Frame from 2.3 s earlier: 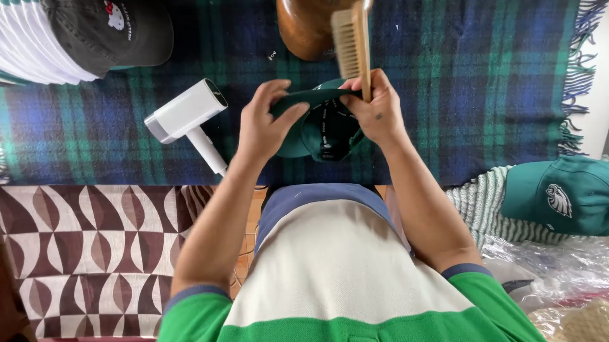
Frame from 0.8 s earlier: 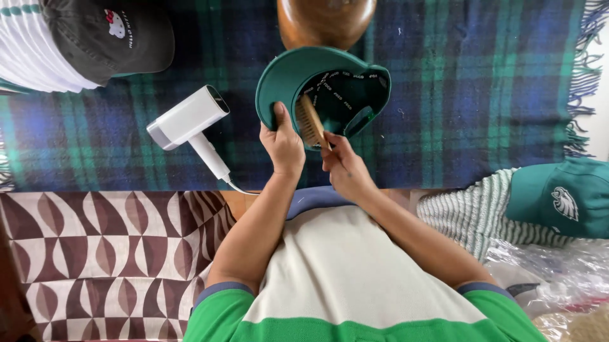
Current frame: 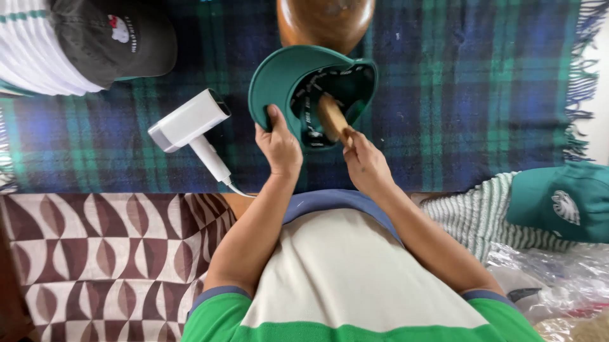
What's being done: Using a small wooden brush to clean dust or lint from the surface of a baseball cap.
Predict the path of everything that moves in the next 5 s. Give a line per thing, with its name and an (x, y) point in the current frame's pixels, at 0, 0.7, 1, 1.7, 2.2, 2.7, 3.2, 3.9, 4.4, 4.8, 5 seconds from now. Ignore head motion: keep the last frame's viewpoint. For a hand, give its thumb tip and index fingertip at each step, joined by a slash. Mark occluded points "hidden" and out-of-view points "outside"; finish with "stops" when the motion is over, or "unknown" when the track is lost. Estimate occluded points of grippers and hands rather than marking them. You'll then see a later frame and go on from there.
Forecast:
dark green baseball cap: (312, 93) (310, 96) (297, 92) (311, 99) (312, 109) (308, 107) (314, 100) (318, 101) (318, 105) (320, 103) (312, 95)
small wooden brush: (333, 118) (336, 107) (326, 128) (351, 103) (315, 119) (348, 123) (313, 142) (310, 131) (346, 112) (314, 129) (342, 129)
left hand: (272, 105)/(275, 101) (273, 111)/(274, 104) (257, 103)/(264, 98) (272, 116)/(268, 104) (275, 124)/(267, 109) (266, 122)/(264, 113) (265, 114)/(264, 106) (273, 115)/(277, 110) (278, 118)/(283, 115) (281, 108)/(287, 114) (274, 95)/(270, 87)
right hand: (344, 145)/(346, 129) (343, 142)/(344, 123) (340, 152)/(337, 140) (358, 136)/(360, 117) (332, 150)/(336, 145) (360, 151)/(362, 137) (329, 172)/(329, 158) (323, 154)/(315, 151) (353, 143)/(357, 128) (333, 159)/(334, 147) (350, 163)/(350, 149)

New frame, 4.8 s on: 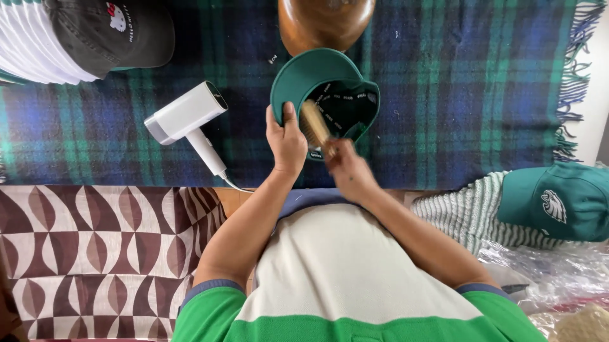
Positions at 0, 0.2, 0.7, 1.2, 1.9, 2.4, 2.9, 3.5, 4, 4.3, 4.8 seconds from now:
dark green baseball cap: (324, 99) (317, 91) (339, 90) (339, 96) (335, 103) (345, 97) (348, 101) (340, 102) (314, 111) (309, 115) (324, 107)
small wooden brush: (317, 125) (345, 127) (325, 146) (332, 133) (329, 131) (337, 138) (346, 117) (348, 111) (380, 113) (351, 136) (318, 122)
left hand: (286, 103)/(292, 108) (279, 89)/(276, 81) (323, 57)/(321, 43) (327, 62)/(328, 56) (325, 56)/(328, 61) (324, 67)/(327, 50) (334, 70)/(337, 51) (320, 69)/(320, 50) (289, 151)/(270, 137) (277, 142)/(262, 139) (304, 144)/(298, 138)
right hand: (335, 156)/(336, 145) (351, 161)/(351, 148) (345, 158)/(330, 148) (345, 146)/(338, 138) (355, 149)/(347, 138) (359, 160)/(349, 148) (364, 136)/(359, 118) (371, 137)/(367, 118) (396, 145)/(400, 125) (374, 164)/(373, 146) (335, 144)/(334, 138)

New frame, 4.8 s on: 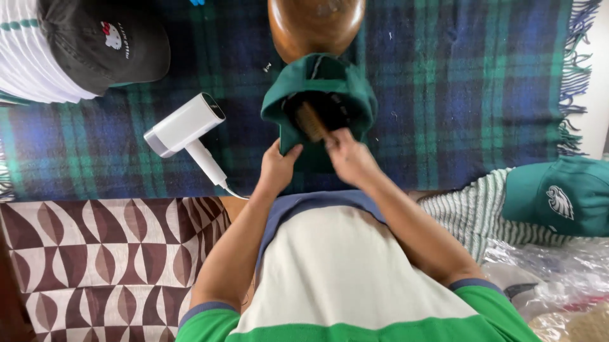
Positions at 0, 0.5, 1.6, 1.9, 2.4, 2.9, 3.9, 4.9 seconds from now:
dark green baseball cap: (319, 109) (331, 113) (321, 122) (323, 128) (334, 122) (324, 110) (306, 113) (296, 103)
small wooden brush: (313, 124) (323, 121) (328, 113) (328, 123) (355, 114) (320, 134) (342, 115) (326, 122)
left hand: (301, 147)/(295, 141) (298, 147)/(296, 144) (307, 153)/(303, 158) (311, 156)/(307, 164) (302, 148)/(300, 155) (293, 140)/(293, 151) (289, 117)/(283, 118) (261, 115)/(260, 107)
right hand: (331, 146)/(330, 139) (336, 143)/(343, 141) (338, 134)/(344, 131) (338, 138)/(341, 130) (359, 131)/(366, 124) (337, 152)/(337, 146) (366, 150)/(369, 144) (344, 152)/(345, 139)

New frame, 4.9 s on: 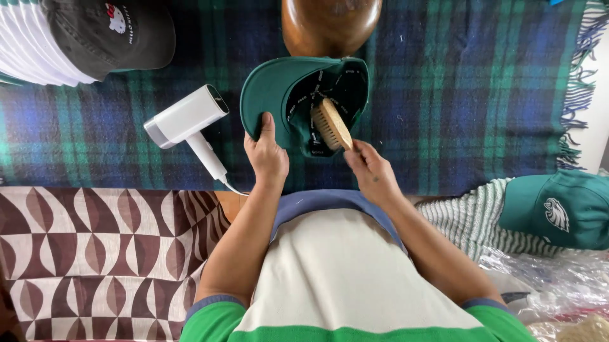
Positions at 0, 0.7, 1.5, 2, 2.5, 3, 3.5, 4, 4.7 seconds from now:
dark green baseball cap: (304, 105) (312, 106) (318, 100) (310, 98) (307, 81) (329, 90) (332, 103) (341, 95) (333, 104)
small wooden brush: (333, 125) (337, 115) (313, 133) (341, 114) (350, 121) (324, 129) (320, 128) (321, 148) (321, 129)
left hand: (268, 115)/(267, 107) (279, 118)/(275, 112) (279, 108)/(277, 109) (275, 109)/(273, 104) (266, 67)/(255, 53) (295, 64)/(286, 50) (319, 56)/(320, 50) (322, 51)/(332, 46) (316, 60)/(330, 56)
right hand: (350, 157)/(351, 144) (343, 137)/(343, 125) (333, 165)/(328, 150) (350, 146)/(349, 130) (369, 155)/(368, 145) (353, 150)/(343, 136) (354, 145)/(333, 133) (339, 164)/(341, 167) (351, 148)/(360, 151)

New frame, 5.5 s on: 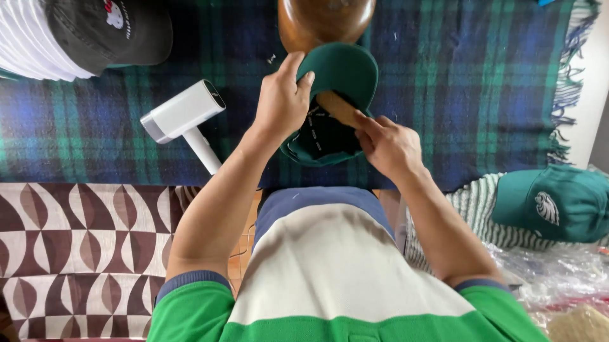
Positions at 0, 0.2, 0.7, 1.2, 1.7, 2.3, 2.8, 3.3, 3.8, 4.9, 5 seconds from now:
dark green baseball cap: (331, 103) (335, 98) (342, 94) (333, 92) (329, 87) (339, 87) (319, 91) (325, 96) (325, 100) (347, 127) (339, 140)
small wooden brush: (341, 109) (318, 148) (322, 149) (323, 122) (337, 140) (329, 117) (357, 117) (316, 111) (358, 105) (307, 143) (325, 103)
left hand: (310, 73)/(307, 61) (321, 66)/(319, 47) (330, 48)/(332, 30) (315, 46)/(326, 42) (319, 35)/(326, 37) (326, 48)/(327, 24) (266, 97)/(253, 91) (271, 112)/(275, 116) (274, 115)/(274, 118) (300, 141)/(301, 128) (300, 146)/(301, 133)
right hand: (362, 130)/(356, 112) (345, 160)/(338, 154) (346, 162)/(332, 155) (355, 142)/(341, 133) (369, 150)/(326, 143) (352, 138)/(351, 132) (367, 149)/(367, 132) (334, 139)/(328, 131) (347, 140)/(351, 129) (333, 150)/(337, 139) (342, 129)/(348, 118)

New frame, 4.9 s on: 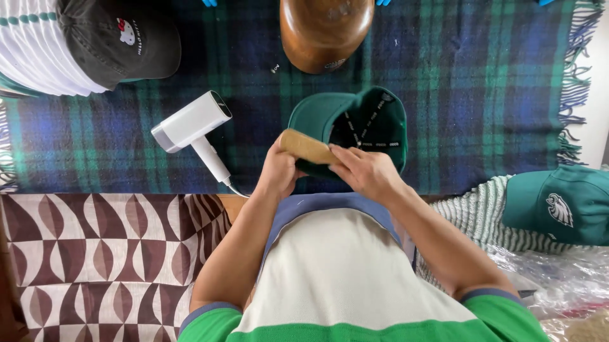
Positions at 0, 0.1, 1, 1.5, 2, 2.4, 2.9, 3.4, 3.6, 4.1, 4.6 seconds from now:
dark green baseball cap: (349, 131) (342, 144) (336, 136) (343, 133) (326, 125) (329, 118) (303, 111) (297, 113) (303, 109) (326, 120) (327, 120)
small wooden brush: (310, 148) (326, 109) (318, 113) (308, 145) (360, 111) (365, 121) (330, 125) (376, 115) (358, 136) (340, 111) (327, 122)
left hand: (304, 147)/(304, 134) (304, 152)/(304, 139) (304, 156)/(303, 146) (302, 158)/(298, 147) (299, 160)/(292, 144) (298, 131)/(294, 138) (294, 140)/(298, 153) (283, 134)/(293, 144) (291, 139)/(293, 139) (295, 150)/(291, 156) (304, 150)/(296, 156)
right hand: (336, 154)/(340, 143) (344, 133)/(350, 123) (334, 138)/(346, 136) (329, 147)/(344, 147) (365, 135)/(374, 141) (370, 146)/(378, 146) (348, 145)/(357, 145) (372, 145)/(380, 147) (373, 164)/(377, 154) (343, 144)/(347, 134) (344, 139)/(346, 134)

